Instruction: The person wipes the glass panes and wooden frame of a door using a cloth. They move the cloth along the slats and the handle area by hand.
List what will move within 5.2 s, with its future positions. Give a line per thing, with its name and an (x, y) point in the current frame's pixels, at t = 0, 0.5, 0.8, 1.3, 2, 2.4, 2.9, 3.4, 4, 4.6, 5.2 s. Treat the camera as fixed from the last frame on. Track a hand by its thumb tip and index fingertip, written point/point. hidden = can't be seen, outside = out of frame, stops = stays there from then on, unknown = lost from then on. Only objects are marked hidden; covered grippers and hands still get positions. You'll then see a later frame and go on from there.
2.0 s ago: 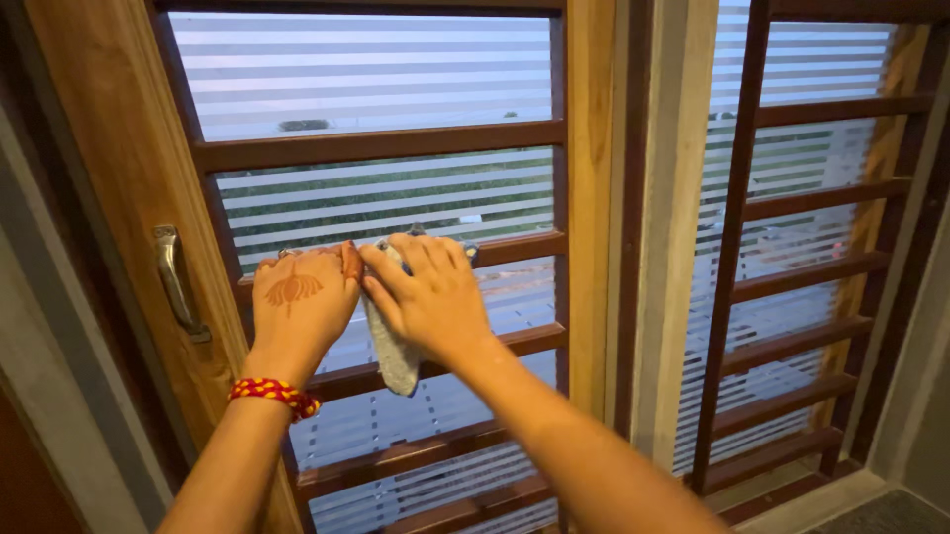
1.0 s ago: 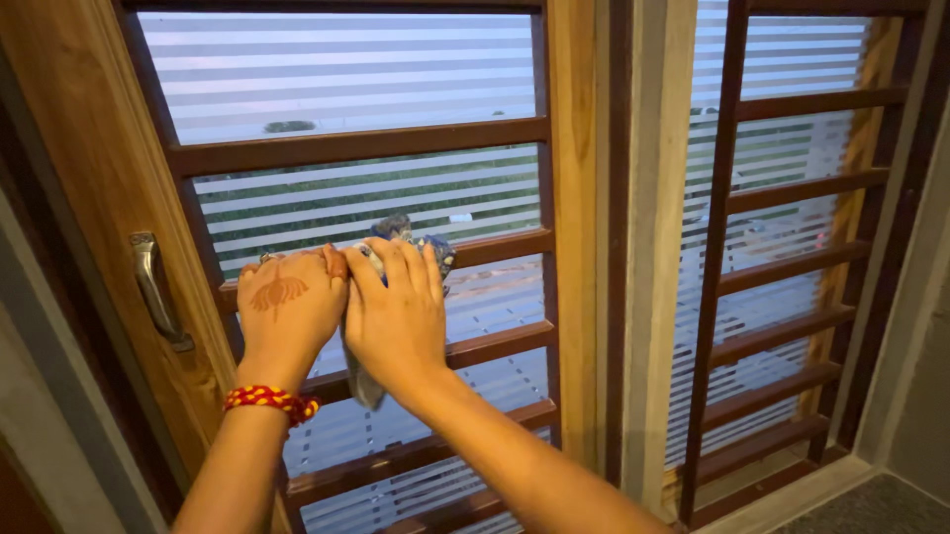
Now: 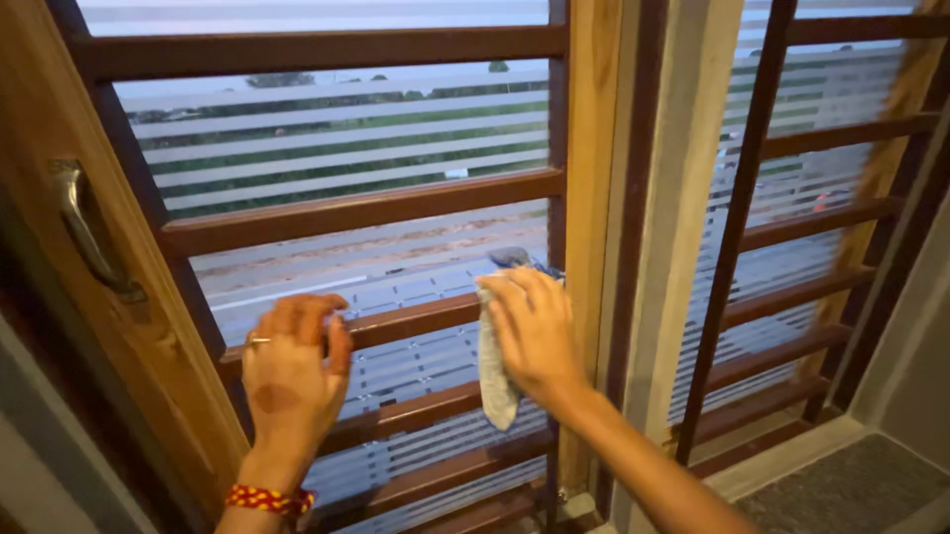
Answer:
grey cloth with blue trim: (499, 338) (396, 395) (470, 362) (391, 393) (467, 344) (379, 386) (476, 354) (379, 382) (464, 351) (405, 432) (487, 452)
left hand: (336, 316)/(340, 303) (346, 330)/(337, 342) (343, 331)/(338, 347) (339, 331)/(334, 346) (335, 327)/(329, 339) (336, 322)/(331, 327) (335, 323)/(325, 332) (332, 329)/(324, 337) (335, 328)/(327, 335) (342, 427)/(333, 440) (341, 424)/(332, 429)
right hand: (500, 297)/(490, 271) (365, 330)/(370, 317) (455, 299)/(467, 304) (369, 325)/(381, 320) (441, 287)/(464, 302) (350, 310)/(367, 315) (459, 297)/(469, 295) (359, 343)/(360, 316) (471, 292)/(475, 283) (358, 441)/(359, 418) (476, 375)/(487, 377)

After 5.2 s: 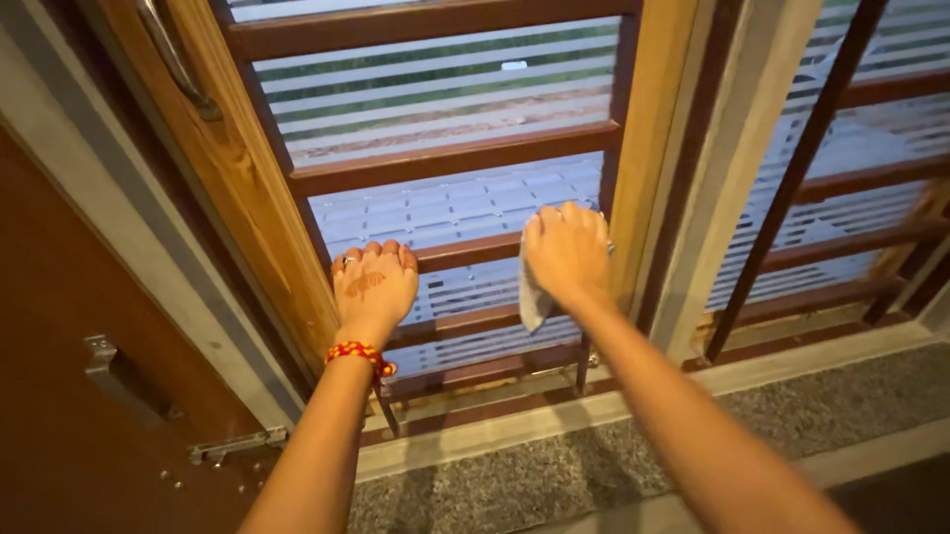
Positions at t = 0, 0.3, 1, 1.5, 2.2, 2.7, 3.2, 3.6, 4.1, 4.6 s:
grey cloth with blue trim: (534, 289) (458, 301) (476, 293) (511, 283) (449, 308) (501, 297) (477, 309) (491, 290) (449, 370) (476, 349)
left hand: (405, 251)/(397, 258) (403, 252)/(394, 257) (402, 252)/(395, 256) (400, 253)/(396, 261) (395, 258)/(390, 267) (395, 264)/(386, 270) (387, 269)/(380, 279) (419, 322)/(413, 297) (413, 336)/(403, 328) (420, 357)/(393, 324)
right hand: (531, 219)/(541, 224) (437, 248)/(443, 242) (466, 229)/(479, 245) (512, 223)/(523, 239) (433, 257)/(438, 245) (506, 239)/(513, 232) (463, 271)/(461, 250) (525, 257)/(512, 250) (453, 340)/(437, 312) (473, 324)/(478, 303)

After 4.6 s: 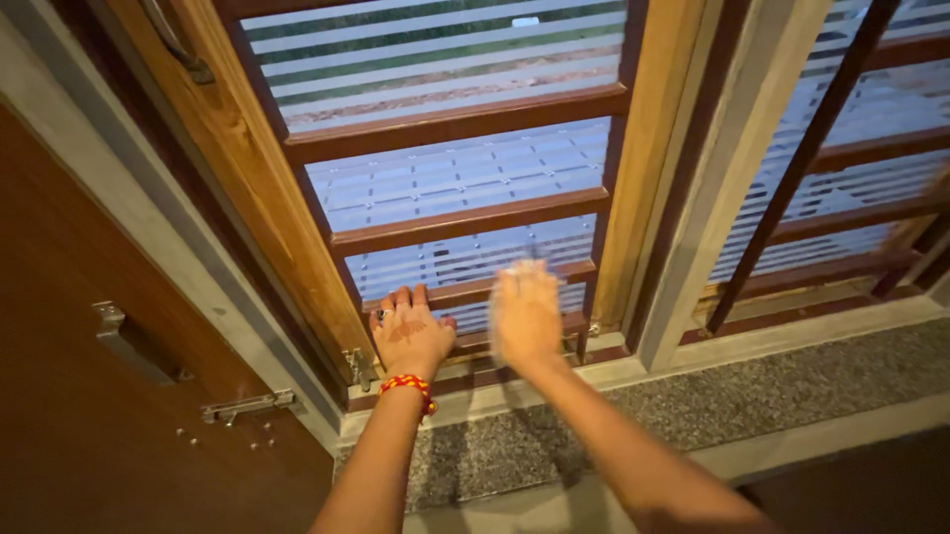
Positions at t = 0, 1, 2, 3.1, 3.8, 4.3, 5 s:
grey cloth with blue trim: (502, 314) (504, 314) (515, 324) (505, 321) (458, 333) (469, 324) (496, 307)
left hand: (446, 320)/(419, 287) (433, 328)/(421, 294) (427, 339)/(413, 298) (417, 340)/(403, 312) (417, 306)/(413, 309) (417, 309)/(414, 298) (426, 320)/(425, 298)
right hand: (500, 289)/(505, 268) (517, 278)/(522, 272) (517, 273)/(531, 269) (507, 274)/(521, 272) (444, 309)/(438, 288) (466, 273)/(485, 285) (501, 265)/(512, 264)

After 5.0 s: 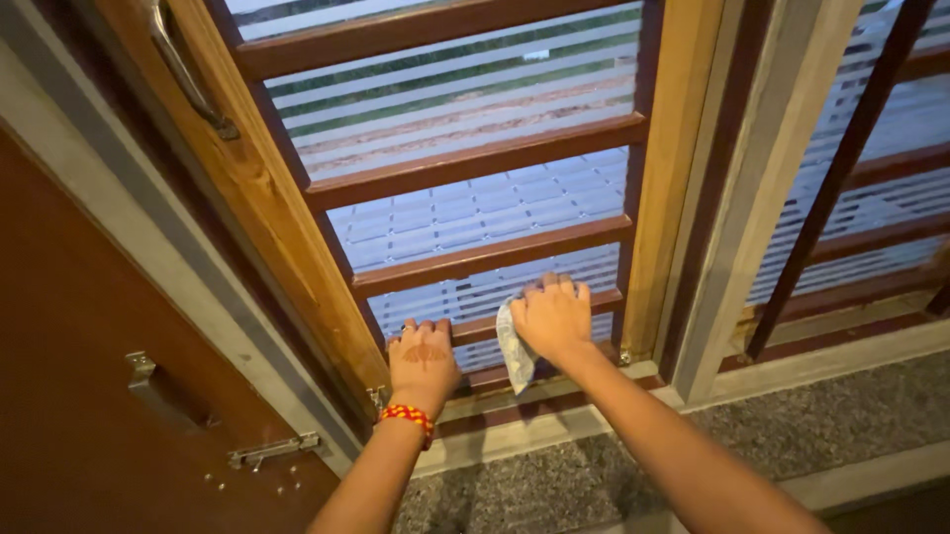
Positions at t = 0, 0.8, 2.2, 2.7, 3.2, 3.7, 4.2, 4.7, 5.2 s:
grey cloth with blue trim: (517, 341) (551, 337) (698, 262) (689, 288) (745, 229) (748, 241) (747, 229) (773, 241) (773, 263)
left hand: (446, 356)/(444, 334) (448, 349)/(444, 323) (687, 255)/(701, 215) (702, 205)/(713, 179) (678, 218)/(680, 209) (679, 224)/(650, 216) (662, 225)/(648, 243) (693, 221)/(652, 241) (676, 214)/(655, 236)
right hand: (519, 299)/(531, 296) (548, 318)/(539, 296) (705, 248)/(707, 223) (667, 231)/(671, 208) (745, 202)/(735, 179) (739, 192)/(739, 186) (735, 199)/(744, 206) (772, 190)/(779, 194) (755, 198)/(750, 200)

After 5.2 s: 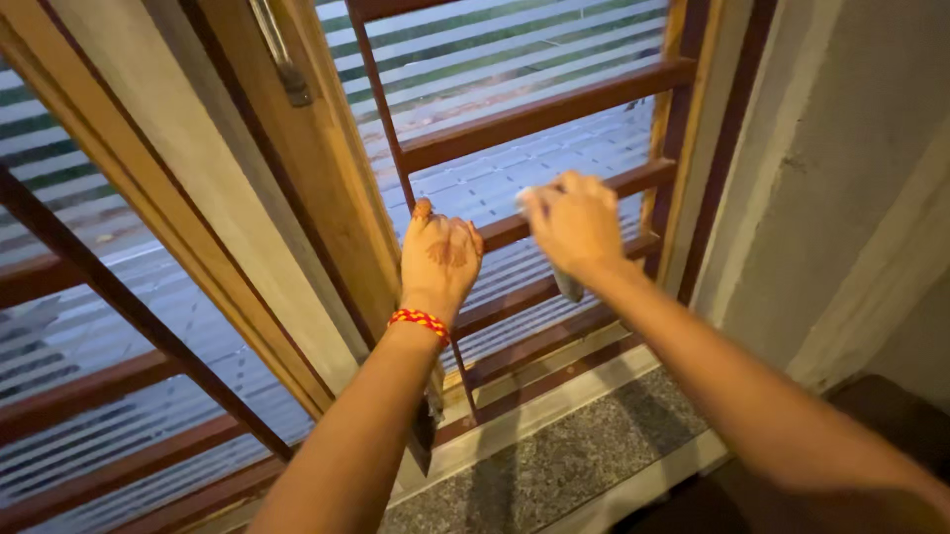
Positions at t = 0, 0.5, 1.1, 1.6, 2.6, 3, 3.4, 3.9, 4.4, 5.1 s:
grey cloth with blue trim: (560, 260) (532, 248) (528, 223) (561, 243) (537, 232) (612, 223) (534, 232) (596, 230) (521, 224) (585, 240)
right hand: (528, 200)/(530, 202) (509, 197)/(512, 199) (519, 205)/(525, 198) (538, 196)/(538, 203) (529, 204)/(531, 206) (606, 168)/(608, 176) (508, 213)/(507, 214) (582, 186)/(577, 189) (481, 221)/(480, 221) (567, 192)/(565, 190)

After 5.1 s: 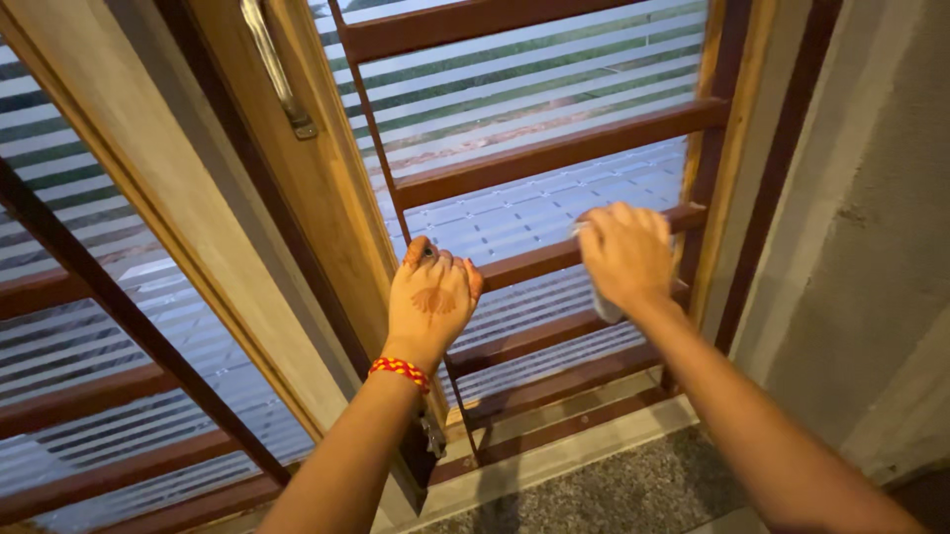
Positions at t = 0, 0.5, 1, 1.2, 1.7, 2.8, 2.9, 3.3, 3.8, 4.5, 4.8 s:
grey cloth with blue trim: (603, 282) (519, 265) (445, 286) (444, 294) (443, 286) (418, 196) (417, 184) (412, 175) (505, 140) (624, 95) (455, 139)
left hand: (468, 262)/(453, 281) (471, 262)/(458, 276) (397, 175)/(375, 160) (408, 197)/(390, 168) (390, 195)/(374, 168) (365, 96)/(392, 99) (372, 95)/(379, 88) (391, 103)/(377, 76) (366, 91)/(400, 97) (382, 91)/(407, 113) (403, 106)/(397, 116)
right hand: (585, 230)/(585, 227) (491, 267)/(485, 249) (442, 226)/(441, 211) (436, 235)/(428, 224) (432, 217)/(430, 205) (405, 117)/(409, 92) (406, 102)/(416, 76) (397, 102)/(404, 79) (417, 151)/(405, 144) (634, 122)/(619, 83) (478, 148)/(469, 126)

